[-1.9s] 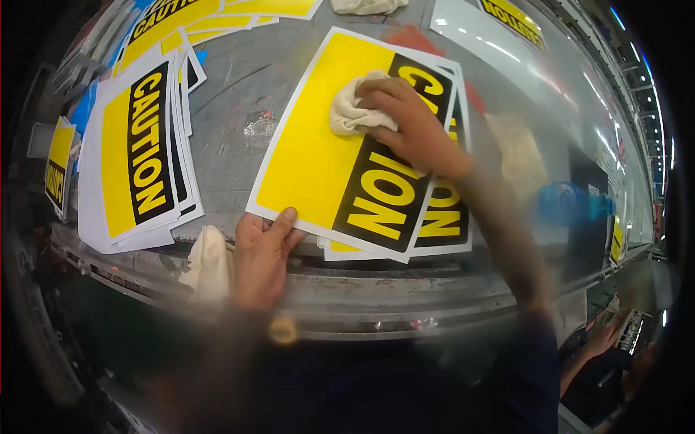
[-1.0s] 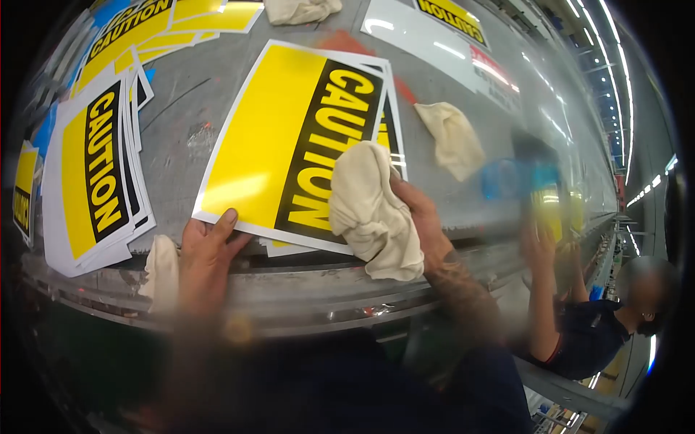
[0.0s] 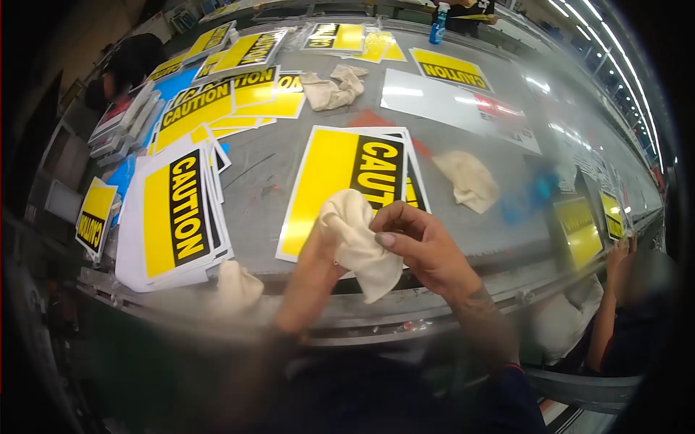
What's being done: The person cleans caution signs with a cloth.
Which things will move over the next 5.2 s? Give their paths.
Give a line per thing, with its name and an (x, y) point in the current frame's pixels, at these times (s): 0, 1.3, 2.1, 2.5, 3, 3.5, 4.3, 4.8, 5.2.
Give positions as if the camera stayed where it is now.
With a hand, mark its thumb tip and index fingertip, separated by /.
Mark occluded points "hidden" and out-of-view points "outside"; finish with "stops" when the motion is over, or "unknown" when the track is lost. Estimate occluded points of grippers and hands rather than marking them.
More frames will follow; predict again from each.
white wiping cloth: (358, 241) (374, 262) (443, 194) (381, 157) (352, 209) (390, 103) (431, 108) (412, 108) (421, 111)
yellow caution sign: (343, 182) (343, 182) (343, 182) (342, 200) (343, 189) (336, 197) stops
left hand: (326, 224)/(346, 208) (349, 239)/(324, 193) (338, 267)/(317, 226) (292, 257)/(276, 223) (313, 256)/(305, 251) (292, 265)/(279, 252) (290, 260)/(273, 253) (284, 268)/(274, 259) (282, 273)/(271, 263)
right hand: (381, 240)/(371, 222) (398, 205)/(368, 210) (427, 197)/(433, 181) (379, 173)/(378, 145) (360, 236)/(344, 193) (395, 112)/(390, 93) (416, 125)/(415, 111) (401, 128)/(396, 113) (409, 131)/(406, 117)

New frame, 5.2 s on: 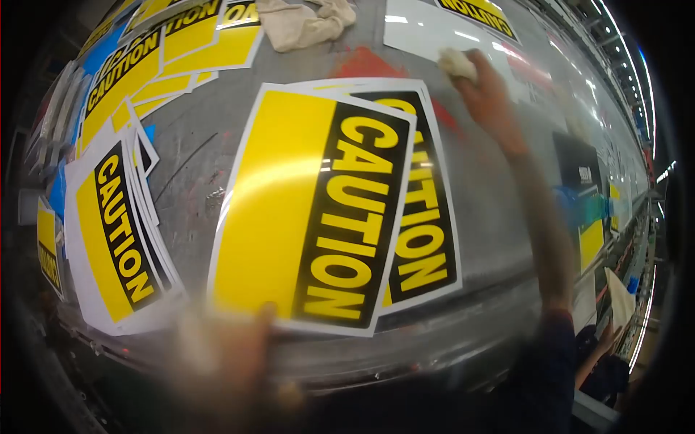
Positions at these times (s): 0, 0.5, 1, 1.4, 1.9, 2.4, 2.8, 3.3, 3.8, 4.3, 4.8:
white wiping cloth: (457, 65) (353, 155) (335, 261) (359, 223) (380, 234) (368, 317) (388, 274) (346, 335) (331, 248) (356, 121) (343, 132)
yellow caution sign: (313, 204) (304, 213) (301, 212) (303, 213) (311, 212) (319, 214) (322, 219) (319, 219) (298, 225) (305, 212) (299, 215)
left hand: (257, 320)/(240, 299) (265, 304)/(275, 309) (270, 302)/(268, 301) (274, 308)/(259, 293) (272, 303)/(256, 290) (273, 302)/(254, 288) (272, 302)/(254, 287) (270, 301)/(257, 289) (273, 303)/(259, 285) (261, 317)/(242, 300) (262, 322)/(245, 302)
right hand: (434, 93)/(431, 69) (362, 159)/(348, 143) (350, 261)/(324, 249) (368, 233)/(347, 220) (377, 274)/(356, 262) (382, 332)/(361, 333) (402, 274)/(382, 266) (362, 332)/(336, 332) (349, 261)/(317, 231) (367, 145)/(350, 103) (359, 154)/(334, 113)

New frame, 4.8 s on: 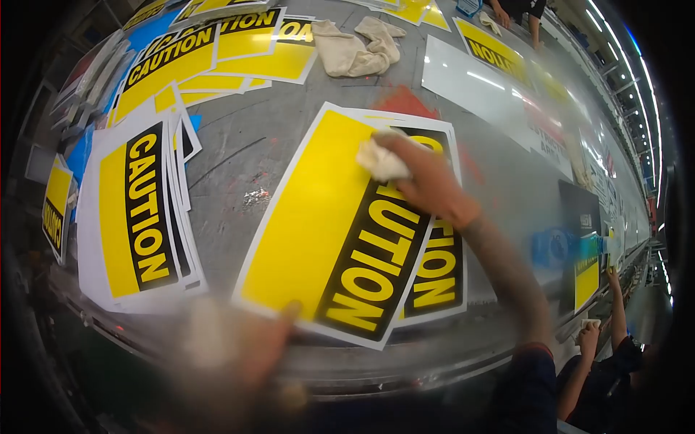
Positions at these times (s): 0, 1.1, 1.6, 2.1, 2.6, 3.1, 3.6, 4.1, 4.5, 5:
white wiping cloth: (382, 158) (301, 175) (363, 282) (346, 333) (378, 332) (439, 237) (406, 297) (392, 334) (342, 349) (323, 303)
yellow caution sign: (340, 222) (312, 266) (336, 236) (339, 236) (347, 257) (324, 231) (326, 228) (326, 232) (322, 229) (318, 234)
left hand: (277, 322)/(261, 301) (298, 315)/(290, 279) (296, 315)/(285, 283) (296, 310)/(280, 280) (297, 310)/(287, 286) (294, 299)/(283, 280) (300, 299)/(289, 283) (298, 298)/(288, 281) (295, 295)/(287, 279) (260, 287)/(279, 269)
right hand: (392, 180)/(378, 141) (329, 186)/(295, 151) (388, 287)/(355, 267) (369, 337)/(339, 328) (393, 336)/(370, 328) (432, 266)/(435, 228) (406, 308)/(403, 281) (408, 340)/(379, 329) (358, 356)/(329, 358) (343, 313)/(313, 303)

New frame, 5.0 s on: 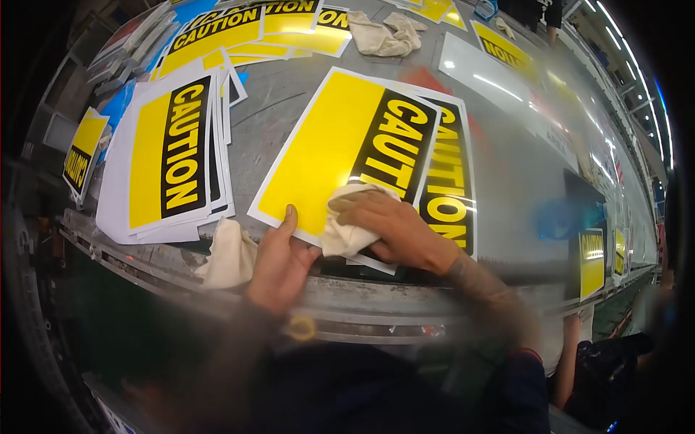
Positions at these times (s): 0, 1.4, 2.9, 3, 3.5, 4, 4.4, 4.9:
white wiping cloth: (345, 226) (428, 135) (499, 271) (502, 276) (510, 277) (496, 238) (498, 236) (494, 242)
yellow caution sign: (347, 161) (354, 171) (166, 152) stops
thin stack of yellow caution signs: (445, 179) (445, 179) (445, 179) (445, 179) (445, 179) (445, 179) (447, 185) (420, 182)
left hand: (289, 205)/(306, 197) (312, 247)/(308, 225) (137, 232)/(142, 220) (126, 250)/(135, 235) (357, 281)/(382, 241) (368, 266)/(393, 229) (377, 207)/(353, 164) (364, 178)/(346, 144)
right hand: (362, 241)/(337, 221) (437, 152)/(430, 122) (514, 279)/(511, 246) (515, 284)/(513, 250) (530, 284)/(525, 255) (503, 235)/(499, 220) (509, 230)/(501, 215) (510, 235)/(498, 216)

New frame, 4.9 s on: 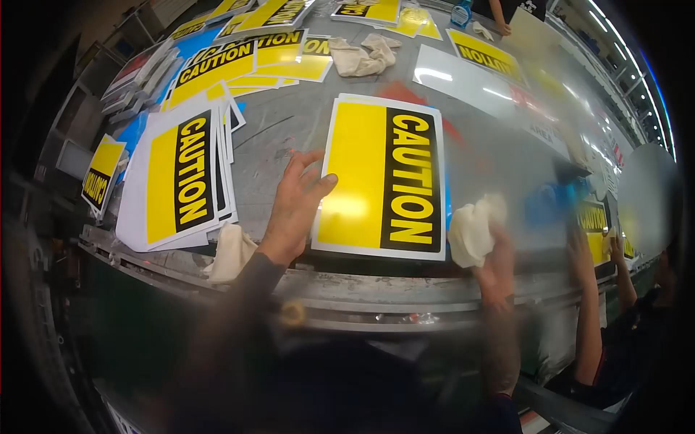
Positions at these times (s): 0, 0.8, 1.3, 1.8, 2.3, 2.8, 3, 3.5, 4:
white wiping cloth: (475, 230) (460, 242) (393, 263) (375, 272) (401, 139) (391, 154) (393, 139) (400, 211) (407, 239)
thin stack of yellow caution signs: (382, 176) (374, 190) (373, 188) (369, 193) stops
left hand: (333, 176)/(321, 152) (324, 238)/(320, 200) (347, 253)/(362, 206) (336, 237)/(352, 208) (338, 238)/(353, 210) (335, 240)/(352, 210) (337, 240)/(352, 210) (334, 239)/(349, 209) (332, 243)/(349, 212)
right hand: (488, 221)/(476, 206) (469, 234)/(457, 221) (407, 288)/(389, 254) (394, 285)/(367, 260) (400, 175)/(388, 145) (400, 168)/(383, 144) (404, 160)/(387, 139) (415, 211)/(394, 191) (413, 245)/(402, 231)

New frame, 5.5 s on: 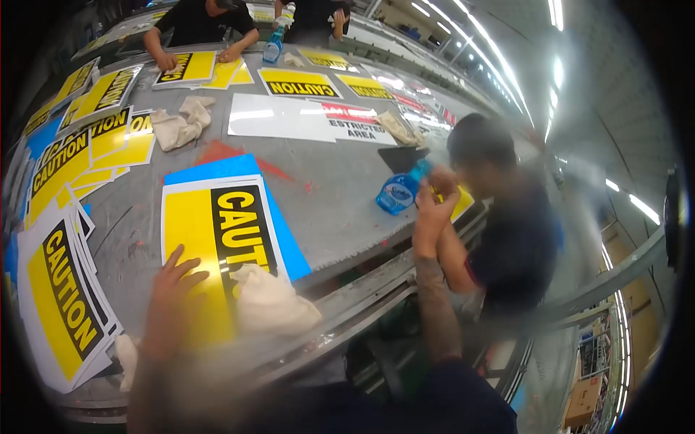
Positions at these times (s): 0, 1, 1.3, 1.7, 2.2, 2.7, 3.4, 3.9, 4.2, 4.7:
white wiping cloth: (271, 304) (271, 304) (271, 304) (271, 304) (271, 304) (268, 307) (277, 304) (272, 302) (292, 184) (219, 198)
blue spray bottle: (403, 190) (314, 231) (336, 237) (356, 210) (361, 204) stops
left hand: (204, 301)/(206, 277) (116, 255)/(127, 251) (138, 261)/(144, 258) (149, 264)/(152, 261) (179, 300)/(168, 267) (205, 312)/(210, 296) (280, 322)/(261, 280) (295, 331)/(279, 302) (220, 335)/(182, 289) (214, 354)/(177, 301)
right hand: (420, 178)/(438, 172) (253, 227)/(264, 216) (274, 226)/(283, 215) (363, 144)/(354, 147) (382, 168)/(382, 157) (284, 326)/(282, 294) (305, 299)/(285, 256) (278, 321)/(260, 273) (277, 183)/(288, 159) (215, 209)/(210, 191)

